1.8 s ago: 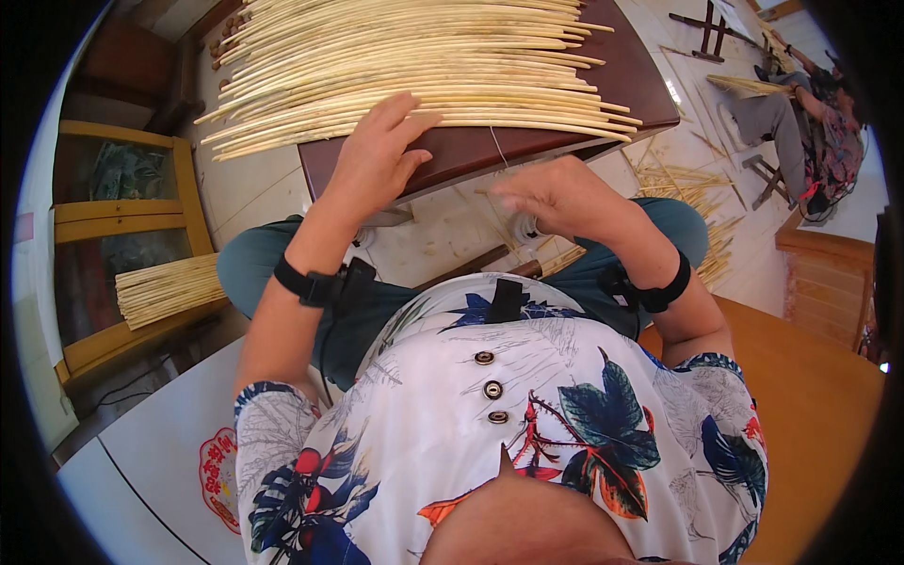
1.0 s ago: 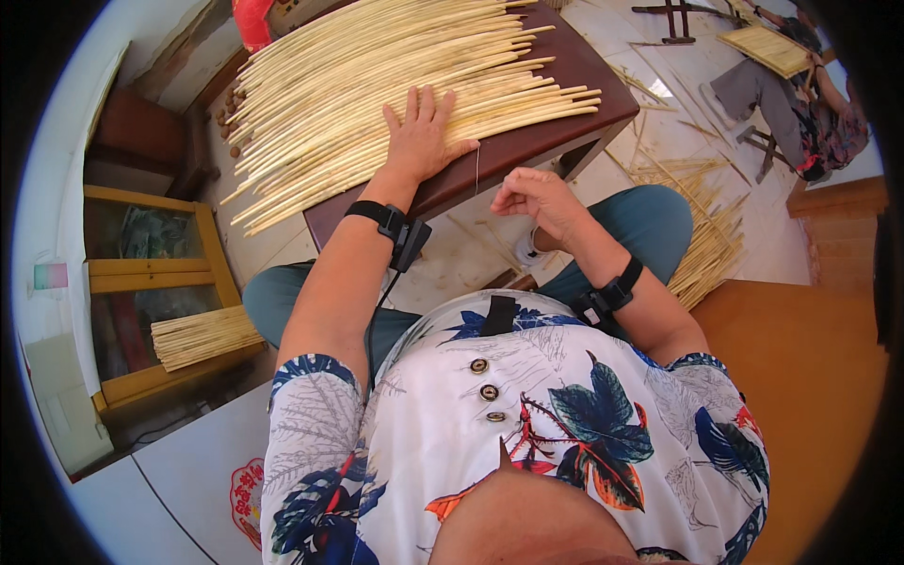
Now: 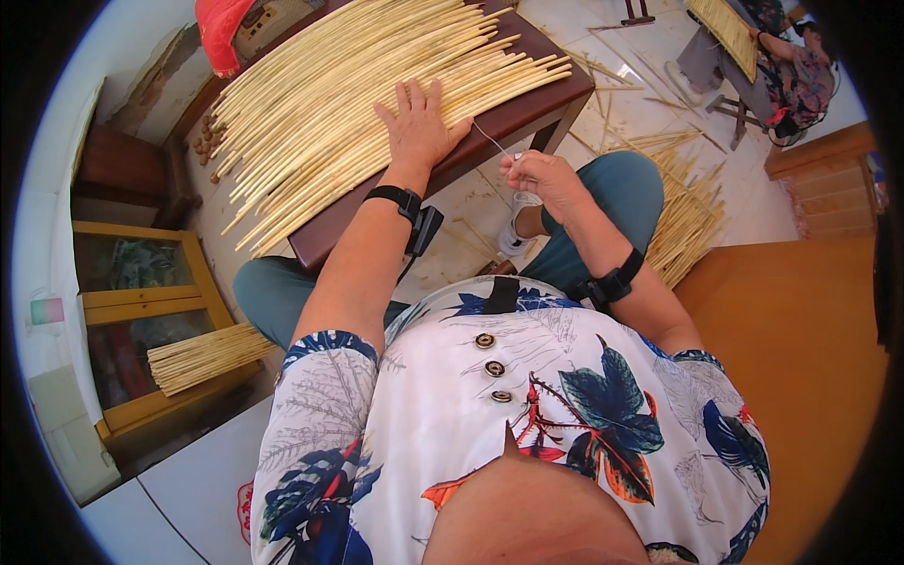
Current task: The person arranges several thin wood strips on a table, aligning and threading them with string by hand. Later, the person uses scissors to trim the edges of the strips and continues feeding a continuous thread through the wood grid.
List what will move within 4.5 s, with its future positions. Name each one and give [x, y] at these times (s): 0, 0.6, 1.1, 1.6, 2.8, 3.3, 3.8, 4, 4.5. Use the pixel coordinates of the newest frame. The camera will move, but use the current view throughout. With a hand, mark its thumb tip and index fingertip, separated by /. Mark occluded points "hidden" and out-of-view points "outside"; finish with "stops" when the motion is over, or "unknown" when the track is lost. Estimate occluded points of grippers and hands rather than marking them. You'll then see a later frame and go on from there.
thin white string: [492, 140] [491, 138] [478, 110] [481, 118] stops
mat of thin pale wood strips: [370, 96] [373, 85] [370, 80] [379, 78] [372, 75] [380, 94] [372, 90] stops
left hand: [468, 118]/[433, 79] [466, 126]/[432, 87] [464, 128]/[433, 90] [463, 127]/[430, 91] [464, 68]/[417, 56] [331, 155]/[303, 143] [342, 168]/[313, 154] [382, 127]/[354, 104] [410, 129]/[373, 108]
right hand: [518, 161]/[508, 172] [516, 153]/[507, 164] [481, 91]/[485, 110] [483, 115]/[490, 137] stops

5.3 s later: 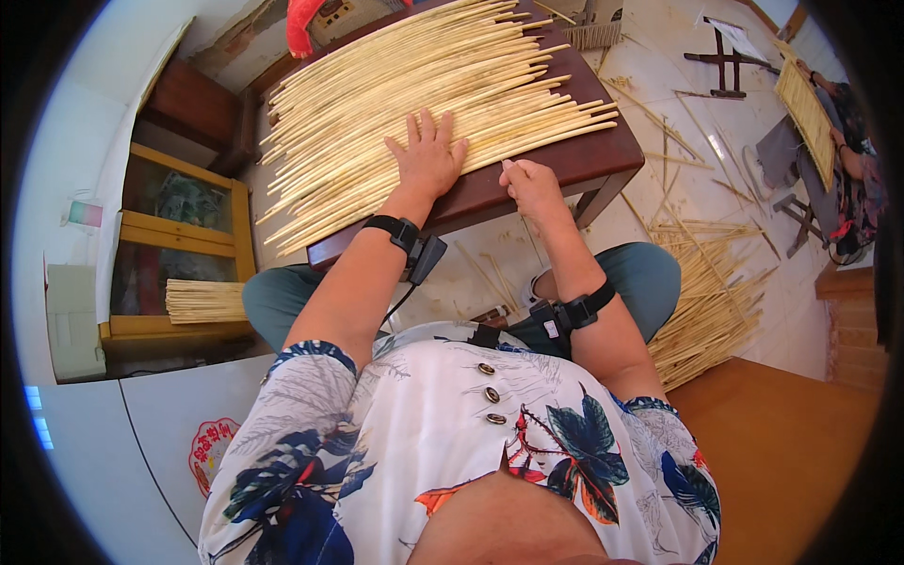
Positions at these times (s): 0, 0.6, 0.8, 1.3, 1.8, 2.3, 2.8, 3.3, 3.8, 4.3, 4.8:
left hand: [466, 142]/[446, 113] [463, 108]/[442, 81] [466, 112]/[445, 89] [475, 115]/[441, 92] [486, 127]/[464, 94] [492, 135]/[467, 104] unknown
right hand: [504, 164]/[502, 186] [504, 165]/[504, 188] [506, 167]/[507, 190] [510, 172]/[510, 195] [508, 171]/[510, 195] [506, 173]/[507, 197] [510, 173]/[513, 196] [507, 175]/[509, 197] stops

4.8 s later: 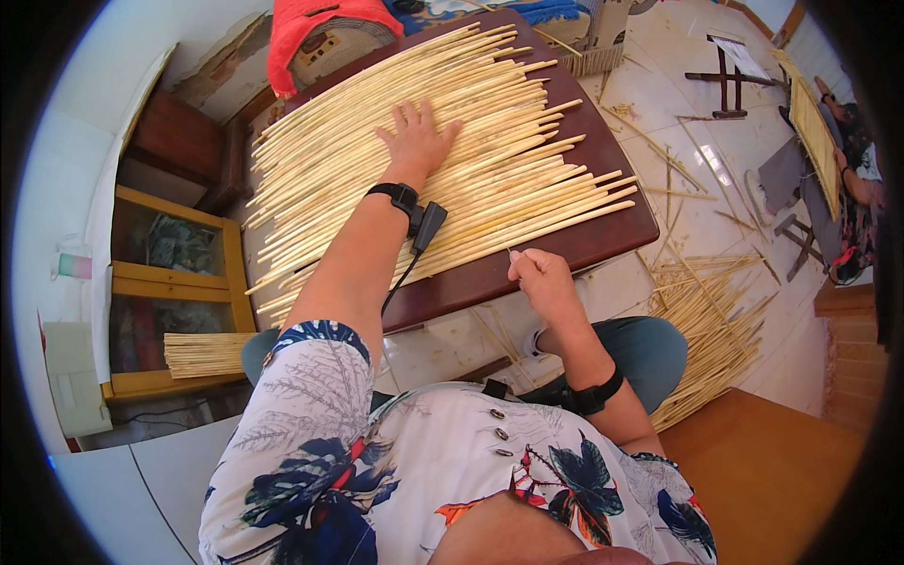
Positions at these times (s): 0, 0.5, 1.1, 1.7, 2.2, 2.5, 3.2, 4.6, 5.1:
thin white string: [510, 251] [514, 241] [516, 240] [519, 256] [524, 267] [521, 268] [521, 267] [508, 239] [500, 235]
mat of thin pale wood strips: [414, 155] [421, 163] [417, 175] [413, 188] [416, 191] [398, 212] [409, 197] [406, 190] [404, 193]
left hand: [456, 123]/[423, 99] [369, 124]/[354, 95] unknown
right hand: [513, 256]/[514, 278] [517, 236]/[519, 258] [520, 239]/[521, 262] [552, 229]/[541, 247] [562, 241]/[555, 262] [551, 246]/[549, 267] [568, 242]/[560, 260] [513, 219]/[507, 213] [506, 231]/[508, 226]

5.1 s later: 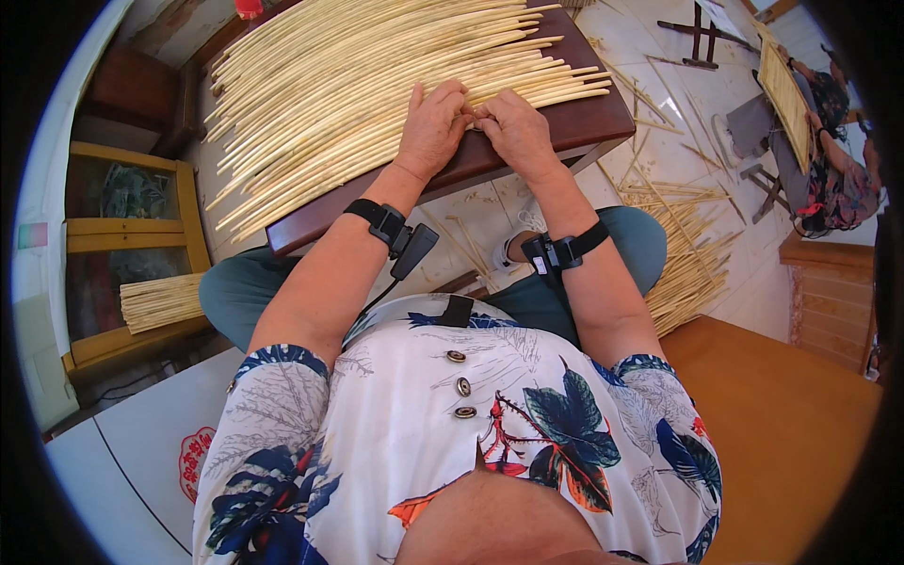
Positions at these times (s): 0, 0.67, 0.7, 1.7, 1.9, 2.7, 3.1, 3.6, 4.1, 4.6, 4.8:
thin white string: [473, 124] [479, 127] [480, 127] [494, 135] [501, 146] [566, 112] [531, 133] [483, 125] hidden hidden hidden
right hand: [480, 120]/[482, 115] [492, 113]/[493, 102] [492, 113]/[492, 103] [494, 110]/[495, 105] [504, 105]/[509, 102] [700, 117]/[697, 115] [561, 103]/[570, 85] [494, 119]/[498, 117] [499, 116]/[503, 114] stops

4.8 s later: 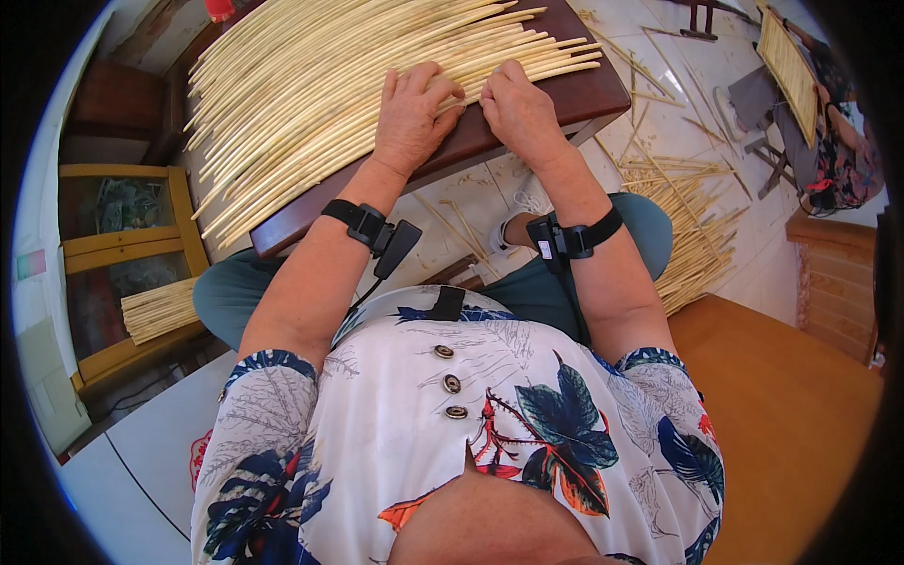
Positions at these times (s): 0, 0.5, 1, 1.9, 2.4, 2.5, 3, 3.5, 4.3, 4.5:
thin white string: hidden hidden [473, 104] [506, 139] [510, 134] [515, 130] [523, 130] [529, 135] hidden hidden
right hand: [485, 96]/[492, 94] [485, 96]/[491, 92] [484, 94]/[488, 88] [491, 63]/[497, 60] [515, 66]/[517, 59] [519, 63]/[522, 58] [529, 66]/[525, 62] [529, 60]/[531, 62] [481, 106]/[478, 92] [477, 103]/[477, 94]

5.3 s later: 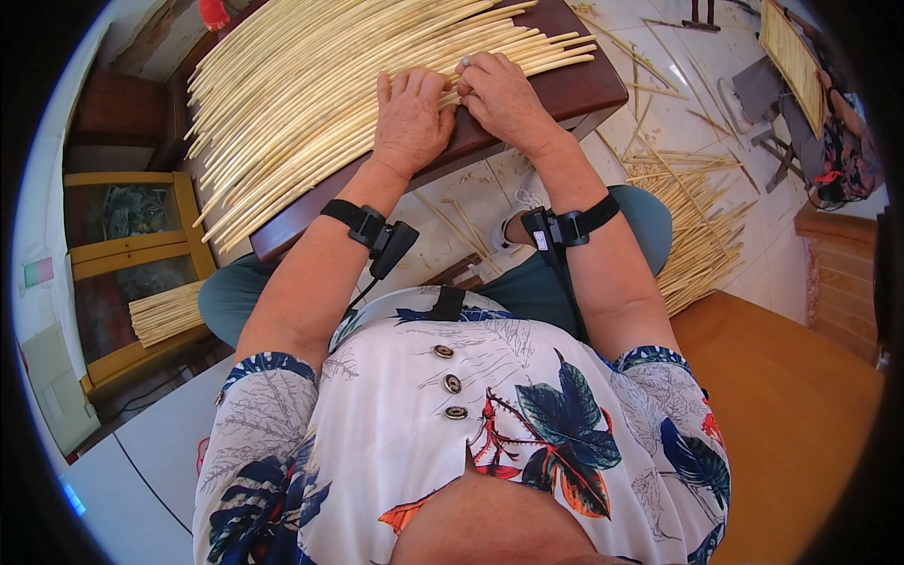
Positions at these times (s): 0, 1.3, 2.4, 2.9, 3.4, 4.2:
right hand: [466, 92]/[466, 84] [477, 97]/[486, 94] [474, 92]/[479, 85] stops

